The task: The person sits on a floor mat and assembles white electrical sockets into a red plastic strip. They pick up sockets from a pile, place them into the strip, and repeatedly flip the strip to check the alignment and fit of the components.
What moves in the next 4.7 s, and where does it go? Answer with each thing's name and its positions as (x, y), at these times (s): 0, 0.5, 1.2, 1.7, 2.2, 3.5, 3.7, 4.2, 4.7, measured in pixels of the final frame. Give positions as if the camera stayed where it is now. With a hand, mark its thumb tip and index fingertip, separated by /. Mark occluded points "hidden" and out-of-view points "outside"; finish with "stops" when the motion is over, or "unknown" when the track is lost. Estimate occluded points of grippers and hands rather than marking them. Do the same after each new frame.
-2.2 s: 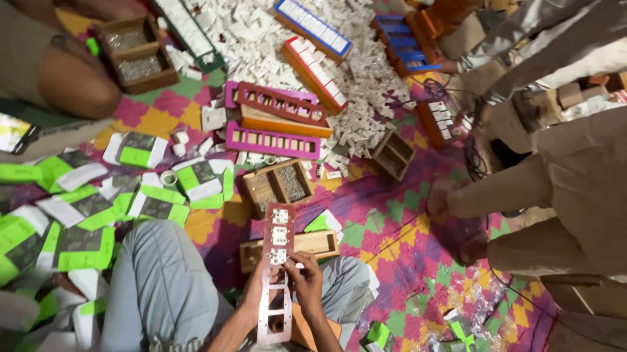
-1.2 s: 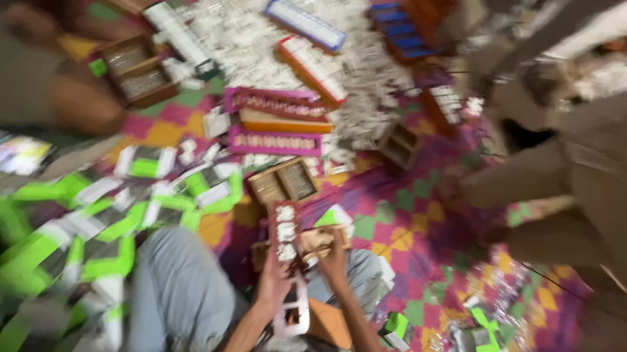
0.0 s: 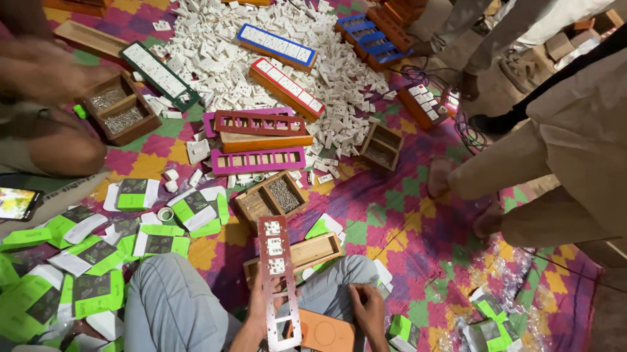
red plastic socket strip: (277, 280) (279, 275) (292, 259) (295, 265) (290, 269) (280, 295) (278, 291) (280, 285) (284, 285)
left hand: (259, 267)/(286, 266) (260, 263)/(285, 260) (275, 250)/(295, 246) (277, 256)/(297, 253) (271, 259)/(294, 256) (261, 284)/(288, 280) (260, 281)/(286, 277) (261, 275)/(288, 270) (265, 276)/(288, 271)
right hand: (351, 288)/(353, 288) (357, 252)/(373, 246) (362, 235)/(370, 239) (364, 242)/(370, 247) (349, 246)/(358, 251) (362, 260)/(364, 261) (357, 262)/(361, 260) (361, 261)/(363, 260) (364, 260)/(364, 259)

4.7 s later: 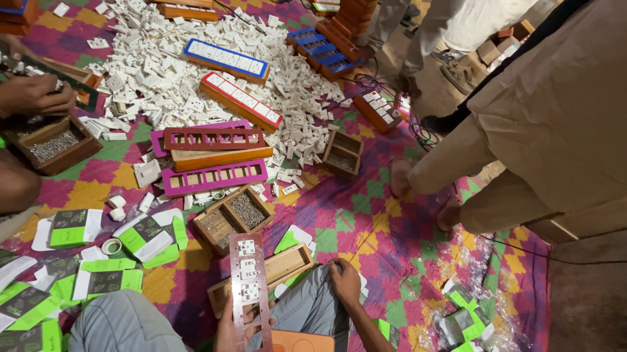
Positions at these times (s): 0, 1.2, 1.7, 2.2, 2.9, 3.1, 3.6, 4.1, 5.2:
red plastic socket strip: (251, 301) (263, 287) (262, 288) (251, 292) (258, 282) (258, 278) (259, 263) (252, 258) (256, 224)
left hand: (229, 294)/(254, 285) (255, 304)/(244, 284) (259, 307)/(254, 292) (257, 300)/(251, 290) (261, 291)/(255, 285) (261, 286)/(257, 281) (259, 268)/(255, 265) (250, 265)/(249, 262) (256, 232)/(254, 232)
right hand: (331, 261)/(332, 261) (277, 319)/(274, 303) (289, 296)/(285, 275) (281, 287)/(272, 269) (280, 242)/(282, 233) (280, 221)/(282, 210) (300, 131)/(292, 115) (306, 139)/(309, 137) (268, 223)/(272, 207)

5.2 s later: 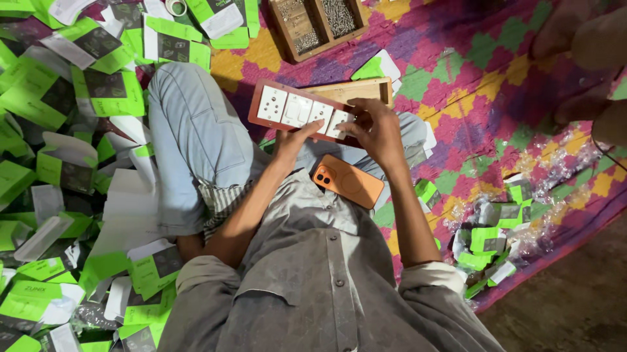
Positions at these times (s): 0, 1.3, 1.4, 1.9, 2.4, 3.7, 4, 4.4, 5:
red plastic socket strip: (322, 117) (321, 135) (320, 138) (309, 134) (301, 133) (306, 140) (299, 161) (281, 104) (259, 96)
white electrical socket: (340, 124) (339, 145) (339, 148) (329, 147) (321, 146) (326, 152) (321, 170) (295, 135) (258, 87)
left hand: (319, 125)/(317, 121) (335, 146)/(326, 132) (334, 150)/(325, 136) (324, 149)/(317, 136) (317, 146)/(310, 134) (316, 181)/(312, 153) (309, 195)/(322, 157) (279, 119)/(279, 92) (236, 96)/(269, 86)
right hand: (340, 126)/(352, 103) (343, 34)/(345, 32) (345, 36)/(346, 35) (366, 122)/(369, 119) (339, 139)/(339, 136) (350, 139)/(354, 153) (343, 152)/(347, 165) (391, 71)/(380, 75) (296, 52)/(290, 42)

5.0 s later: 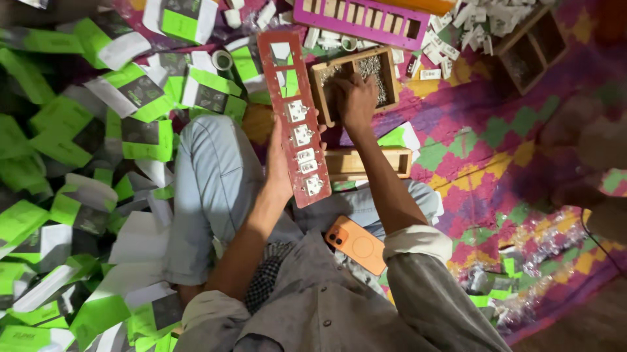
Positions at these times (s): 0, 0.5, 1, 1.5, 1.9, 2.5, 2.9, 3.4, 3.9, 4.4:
red plastic socket strip: (297, 119) (296, 127) (323, 163) stops
white electrical socket: (297, 110) (297, 118) (325, 157) (330, 158) (331, 160) (331, 160) (326, 159) stops
left hand: (275, 117)/(307, 111) (276, 122)/(307, 117) (306, 156)/(337, 163) (310, 159)/(335, 170) (310, 161)/(335, 172) (309, 160)/(335, 172) (304, 158)/(333, 163) stops
right hand: (337, 82)/(332, 72) (345, 94)/(348, 91) (357, 167)/(361, 164) (346, 168)/(347, 159) (343, 167)/(344, 160) (340, 177)/(347, 164) (333, 189)/(343, 167) (331, 187)/(340, 173) (331, 185)/(341, 166) (330, 188)/(341, 168)

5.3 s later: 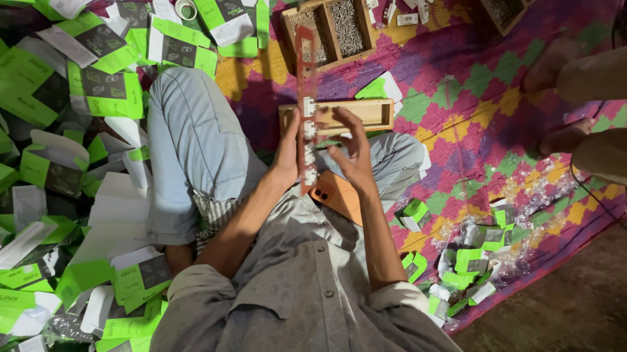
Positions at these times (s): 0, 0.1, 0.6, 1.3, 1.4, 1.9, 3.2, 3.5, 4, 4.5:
red plastic socket strip: (308, 111) (310, 112) (301, 122) (316, 134) (315, 135) (316, 133) (316, 132) (313, 138) (309, 136) (300, 140)
white electrical socket: (309, 107) (309, 106) (302, 121) (316, 132) (315, 133) (316, 133) (316, 134) (313, 136) (310, 132) (301, 133)
left hand: (293, 111)/(320, 113) (293, 112)/(312, 109) (307, 121)/(306, 117) (321, 131)/(320, 134) (320, 132)/(320, 133) (321, 131)/(318, 128) (321, 135)/(320, 127) (317, 137)/(317, 131) (313, 132)/(312, 129) (305, 146)/(276, 102)
right hand: (324, 147)/(338, 110) (319, 151)/(335, 113) (326, 156)/(330, 129) (351, 43)/(349, 45) (351, 43)/(348, 44) (363, 61)/(360, 67) (327, 135)/(333, 131) (325, 135)/(331, 137) (324, 134)/(327, 135) (322, 161)/(313, 148)

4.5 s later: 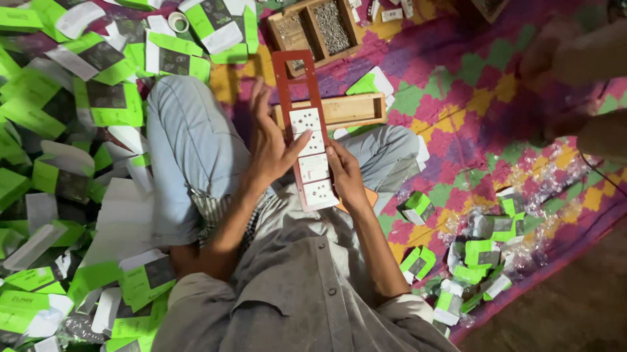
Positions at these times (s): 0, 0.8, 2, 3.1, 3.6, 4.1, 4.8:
red plastic socket strip: (305, 130) (335, 200) (259, 61) (310, 99) stops
white electrical socket: (305, 121) (326, 196) (266, 86) (310, 120) stops
left hand: (309, 134)/(279, 93) (312, 221)/(326, 180) (244, 94)/(274, 80) (287, 122)/(319, 121) stops
right hand: (328, 150)/(319, 140) (370, 186)/(356, 185) (299, 61)/(299, 50) (331, 130)/(331, 122) (327, 126)/(327, 120) (327, 126)/(328, 120) (327, 132)/(329, 126)

